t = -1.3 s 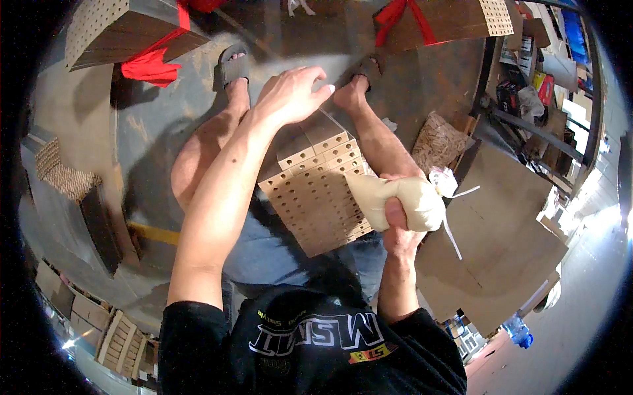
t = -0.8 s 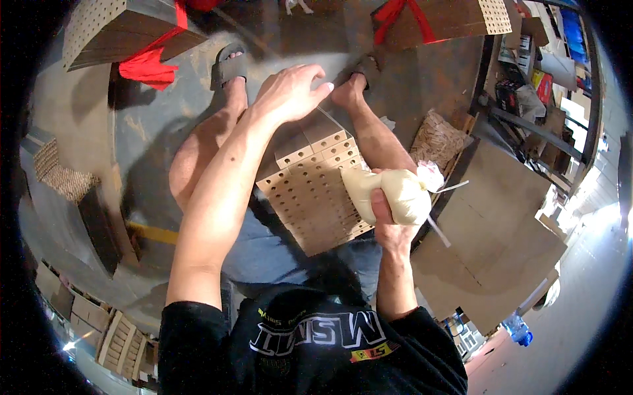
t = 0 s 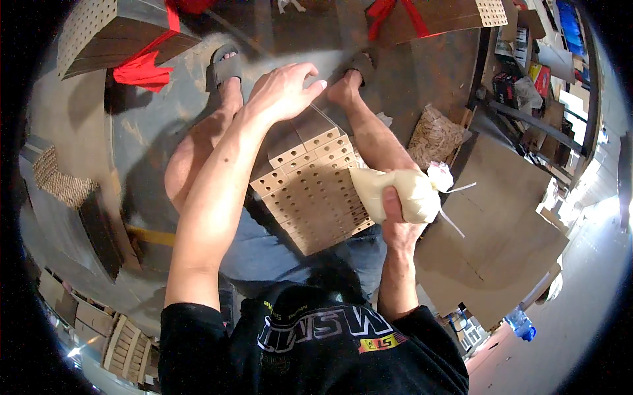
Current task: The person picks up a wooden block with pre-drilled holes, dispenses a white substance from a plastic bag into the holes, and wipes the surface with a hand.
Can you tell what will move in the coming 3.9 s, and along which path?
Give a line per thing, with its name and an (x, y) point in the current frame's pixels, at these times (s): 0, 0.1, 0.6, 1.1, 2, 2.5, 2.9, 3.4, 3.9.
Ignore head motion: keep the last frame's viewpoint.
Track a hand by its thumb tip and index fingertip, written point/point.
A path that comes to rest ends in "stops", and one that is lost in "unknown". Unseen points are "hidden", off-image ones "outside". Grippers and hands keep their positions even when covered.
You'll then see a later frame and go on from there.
plastic bag of white glue: (401, 196) (398, 195) (394, 202) (403, 205) (405, 212) (394, 211) (389, 210) (403, 213) (398, 210)
right hand: (385, 189)/(394, 175) (384, 190)/(393, 176) (378, 200)/(381, 184) (388, 199)/(397, 184) (390, 206)/(398, 194) (377, 208)/(384, 193) (375, 208)/(383, 193) (392, 208)/(401, 196) (386, 203)/(395, 194)

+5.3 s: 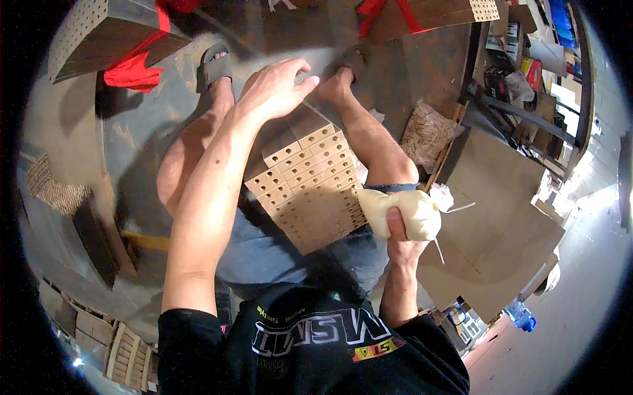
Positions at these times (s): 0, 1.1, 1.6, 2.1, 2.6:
plastic bag of white glue: (404, 213) (392, 218) (404, 224) (400, 217) (395, 227)
right hand: (394, 208)/(401, 197) (375, 215)/(384, 202) (390, 220)/(398, 208) (386, 213)/(400, 202) (380, 223)/(392, 209)

